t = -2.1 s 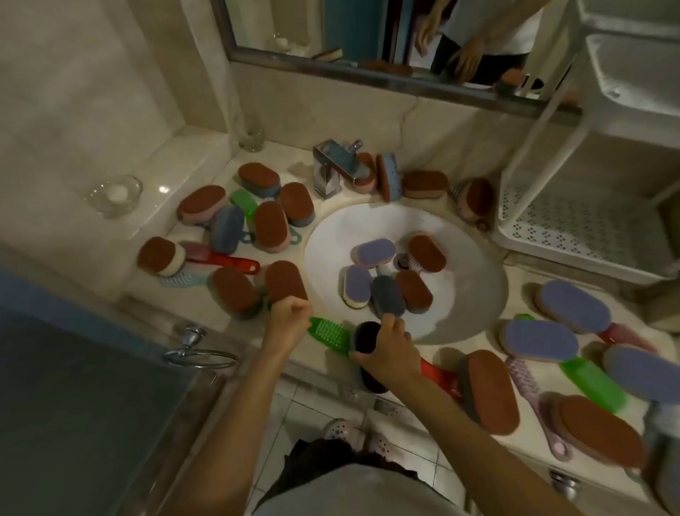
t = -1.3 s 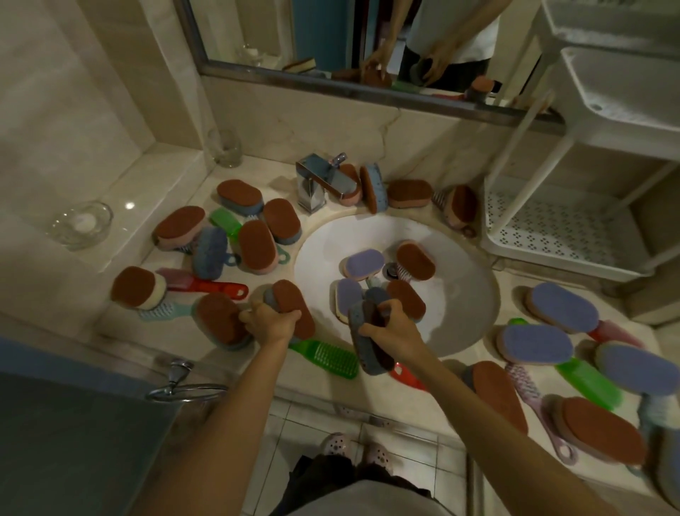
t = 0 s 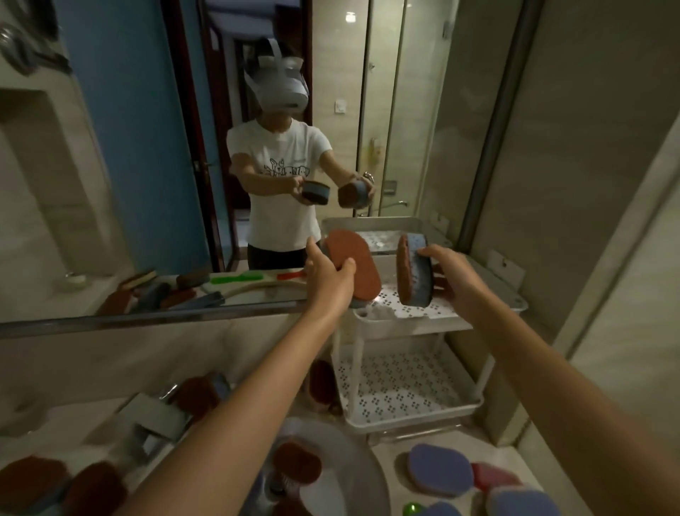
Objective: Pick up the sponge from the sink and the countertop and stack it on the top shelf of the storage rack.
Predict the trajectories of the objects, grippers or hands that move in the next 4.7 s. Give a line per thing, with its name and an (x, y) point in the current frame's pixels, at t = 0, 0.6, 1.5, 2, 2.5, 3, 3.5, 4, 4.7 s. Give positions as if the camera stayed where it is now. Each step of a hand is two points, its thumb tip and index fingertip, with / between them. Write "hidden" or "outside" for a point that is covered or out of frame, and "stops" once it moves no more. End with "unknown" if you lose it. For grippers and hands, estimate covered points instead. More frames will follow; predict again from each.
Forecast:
brown and blue oval sponge: (414, 270) (423, 281) (409, 284) (398, 276) (398, 277) stops
brown and blue oval sponge: (353, 266) (388, 290) (367, 269) (367, 270) (377, 281) (368, 281) stops
left hand: (348, 252)/(307, 229) (379, 272)/(381, 243) (391, 282)/(382, 263) (381, 276)/(370, 262) (378, 259)/(362, 245) (329, 283)/(342, 293) outside outside outside
right hand: (417, 250)/(416, 253) (429, 264)/(424, 273) (403, 276)/(403, 271) (399, 264)/(392, 272) (401, 261)/(401, 251) (374, 301)/(363, 298) outside outside outside

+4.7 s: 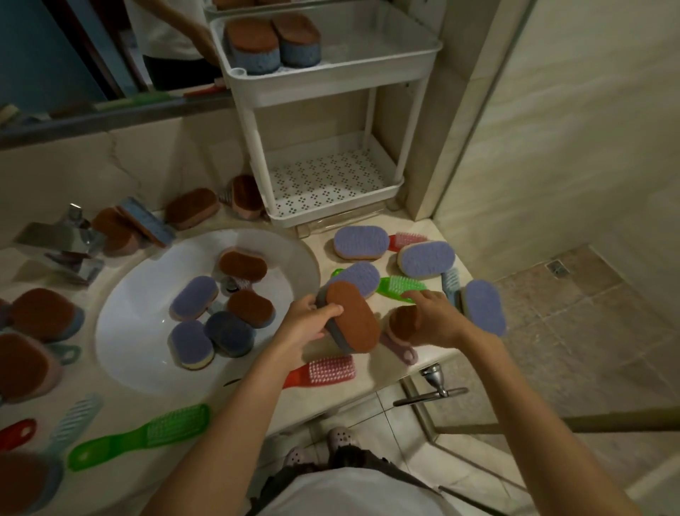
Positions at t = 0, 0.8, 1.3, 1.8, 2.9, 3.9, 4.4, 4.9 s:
brown and blue oval sponge: (350, 316) (333, 246) (294, 7) outside (281, 8) outside outside (365, 11)
brown and pink oval sponge: (406, 323) (384, 226) (358, 6) outside (327, 25) (342, 23) (337, 27) (336, 29)
left hand: (339, 305)/(333, 300) (321, 217)/(325, 215) outside outside outside/(280, 6) (353, 15)/outside (342, 41)/(335, 12) (340, 40)/(329, 9)
right hand: (406, 336)/(403, 289) (379, 247)/(404, 238) (339, 35)/(374, 22) outside (324, 22)/(330, 13) outside (360, 15)/outside (361, 26)/(360, 8)

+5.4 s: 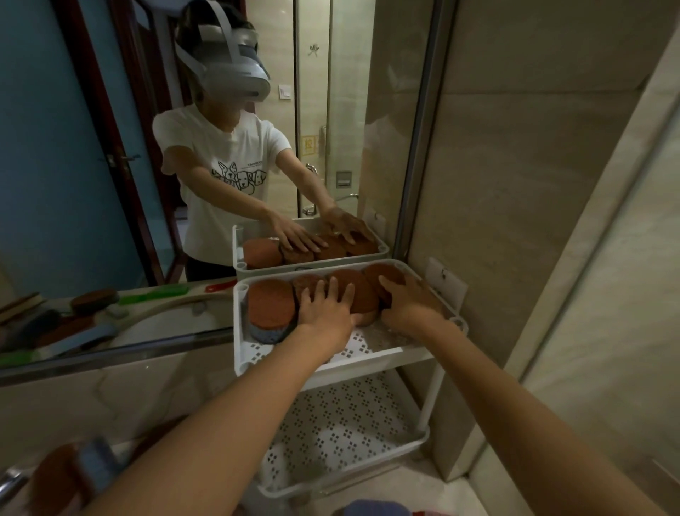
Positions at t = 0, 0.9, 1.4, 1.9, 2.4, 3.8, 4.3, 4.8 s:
purple, pink and brown sponge: hidden outside outside outside outside (316, 330) (324, 339) (329, 338)
purple, pink and brown sponge: (376, 509) (376, 509) (376, 509) (376, 509) outside (384, 301) (381, 322) (378, 326)
left hand: (356, 310)/(349, 279) outside outside outside outside (290, 305)/(285, 305) (297, 334)/(296, 314) (330, 349)/(337, 328)
right hand: (381, 311)/(380, 273) outside outside outside outside/(370, 487) (424, 331)/(410, 293) (394, 336)/(400, 305) (379, 341)/(378, 318)

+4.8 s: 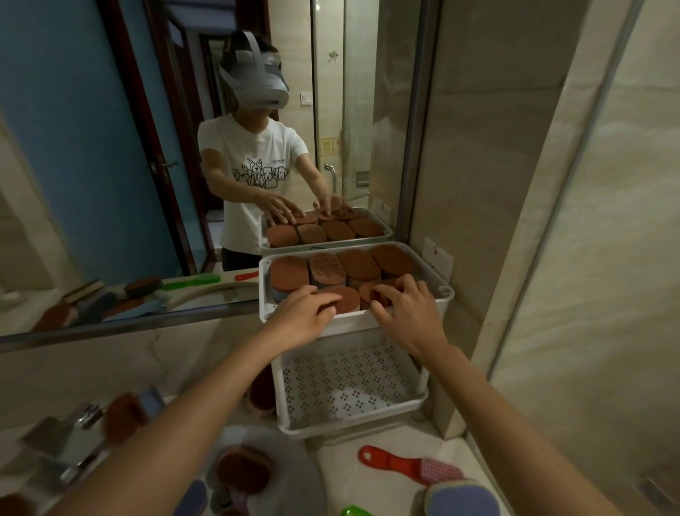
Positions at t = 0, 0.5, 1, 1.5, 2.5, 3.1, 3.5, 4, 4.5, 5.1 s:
purple, pink and brown sponge: (335, 300) (332, 300) (320, 304) stops
purple, pink and brown sponge: (378, 294) (383, 292) (396, 292) stops
purple, cream and brown sponge: (461, 500) (461, 500) (469, 509) (461, 511) outside outside outside (332, 360) (284, 262) (292, 261)
purple, cream and brown sponge: outside outside outside outside outside outside outside (409, 362) (336, 269) (332, 266)
left hand: (334, 305)/(341, 291) (332, 311)/(345, 293) (358, 498)/(366, 462) outside/(375, 502) outside outside outside/(389, 509) (320, 334)/(306, 317) (271, 239)/(264, 242) (282, 246)/(287, 253)
right hand: (374, 299)/(375, 283) (380, 306)/(379, 296) outside/(429, 466) outside/(443, 471) outside outside outside (391, 372)/(441, 348) (315, 221)/(344, 229) (320, 272)/(336, 242)

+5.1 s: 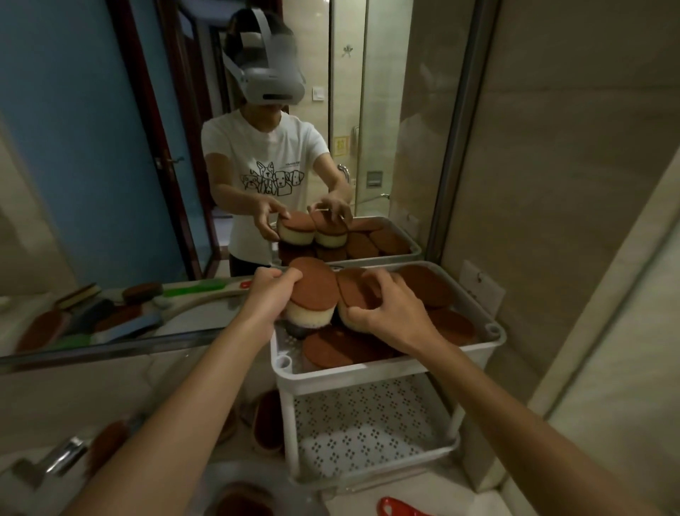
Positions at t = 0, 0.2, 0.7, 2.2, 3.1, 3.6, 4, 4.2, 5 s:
purple, cream and brown sponge: (311, 290) (306, 281) (308, 285) (309, 291) (315, 305) stops
purple, cream and brown sponge: (358, 297) (362, 266) (361, 274) (346, 281) (353, 292) stops
left hand: (298, 269)/(303, 278) (296, 262)/(296, 269) (295, 264)/(294, 280) (303, 269)/(292, 258) (158, 351)/(178, 355) outside outside outside outside
right hand: (344, 307)/(362, 267) (358, 269)/(382, 230) (353, 278)/(371, 237) (336, 298)/(333, 269) (200, 353)/(193, 338) outside outside outside outside

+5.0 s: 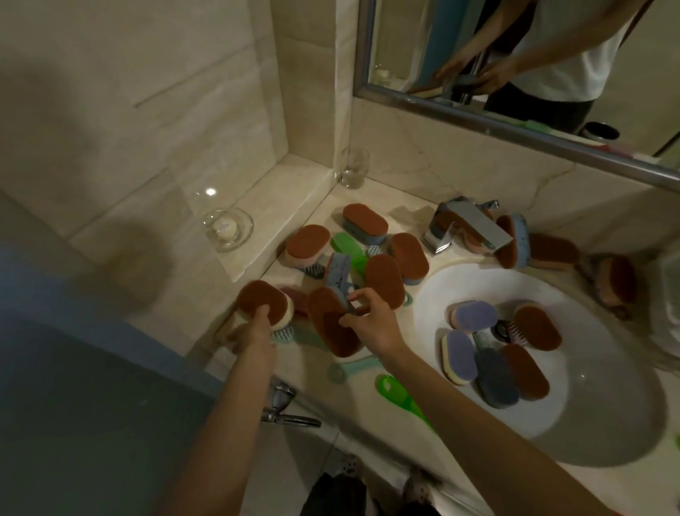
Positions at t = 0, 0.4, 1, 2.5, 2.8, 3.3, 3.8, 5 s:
brown and blue oval sponge: (334, 320) (333, 315) (412, 251) outside outside outside outside outside
brown and cream oval sponge: (265, 304) (266, 296) (338, 224) outside outside outside outside outside
left hand: (264, 300)/(244, 322) (273, 294)/(263, 300) (344, 234)/(330, 224) outside outside outside outside outside
right hand: (339, 317)/(346, 300) (339, 311)/(345, 294) (420, 252)/(435, 245) outside outside outside outside outside

